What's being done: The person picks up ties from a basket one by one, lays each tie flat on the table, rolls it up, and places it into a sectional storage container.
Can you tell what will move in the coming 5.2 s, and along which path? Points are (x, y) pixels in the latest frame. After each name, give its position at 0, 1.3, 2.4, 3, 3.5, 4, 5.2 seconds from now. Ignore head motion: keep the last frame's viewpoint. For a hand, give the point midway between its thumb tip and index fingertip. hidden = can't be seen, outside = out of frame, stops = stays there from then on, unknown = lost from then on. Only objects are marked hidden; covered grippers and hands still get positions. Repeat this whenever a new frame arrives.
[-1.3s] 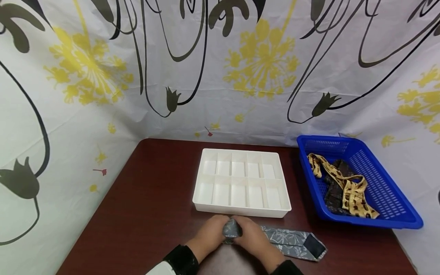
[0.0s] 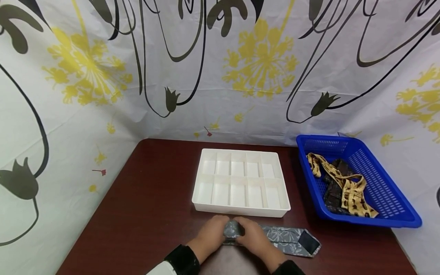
grey patterned tie: (274, 236) (272, 236) (272, 233) (272, 232) (273, 233) (272, 232) (243, 230)
left hand: (229, 233) (233, 232) (229, 232) (234, 230) (235, 227) (235, 232) (239, 230)

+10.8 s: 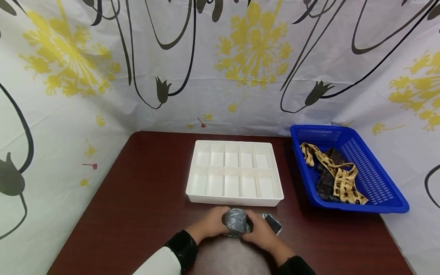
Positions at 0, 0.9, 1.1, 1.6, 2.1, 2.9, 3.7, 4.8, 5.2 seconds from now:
left hand: (235, 227) (237, 226) (238, 226) (244, 224) (240, 224) (240, 223) (239, 225) stops

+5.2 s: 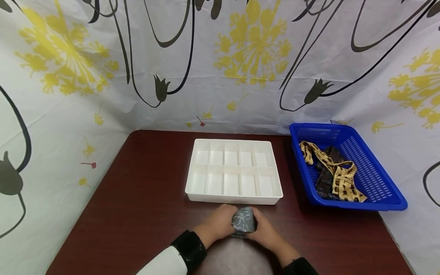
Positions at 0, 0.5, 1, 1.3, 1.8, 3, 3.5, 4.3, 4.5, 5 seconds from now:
grey patterned tie: (243, 221) (243, 221) (242, 222) (242, 222) (247, 221) (245, 221) (248, 222) (240, 228) (238, 232) (234, 216)
left hand: (241, 225) (244, 224) (241, 226) (241, 228) (244, 225) (244, 223) (240, 221) (243, 215) (244, 219) (239, 204)
right hand: (247, 223) (251, 224) (249, 225) (249, 225) (251, 224) (250, 224) (251, 222) (247, 225) (242, 226) (246, 207)

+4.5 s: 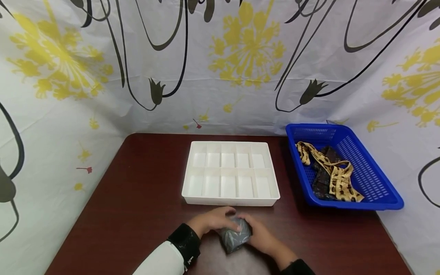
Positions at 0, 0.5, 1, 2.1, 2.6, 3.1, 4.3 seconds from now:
grey patterned tie: (235, 235) (230, 218) (195, 178) (194, 176) (194, 175) (192, 175) (195, 185)
left hand: (241, 221) (236, 206) (195, 171) (203, 179) (204, 177) (202, 176) (247, 175)
right hand: (240, 229) (242, 210) (272, 180) (271, 186) (271, 187) (269, 186) (321, 180)

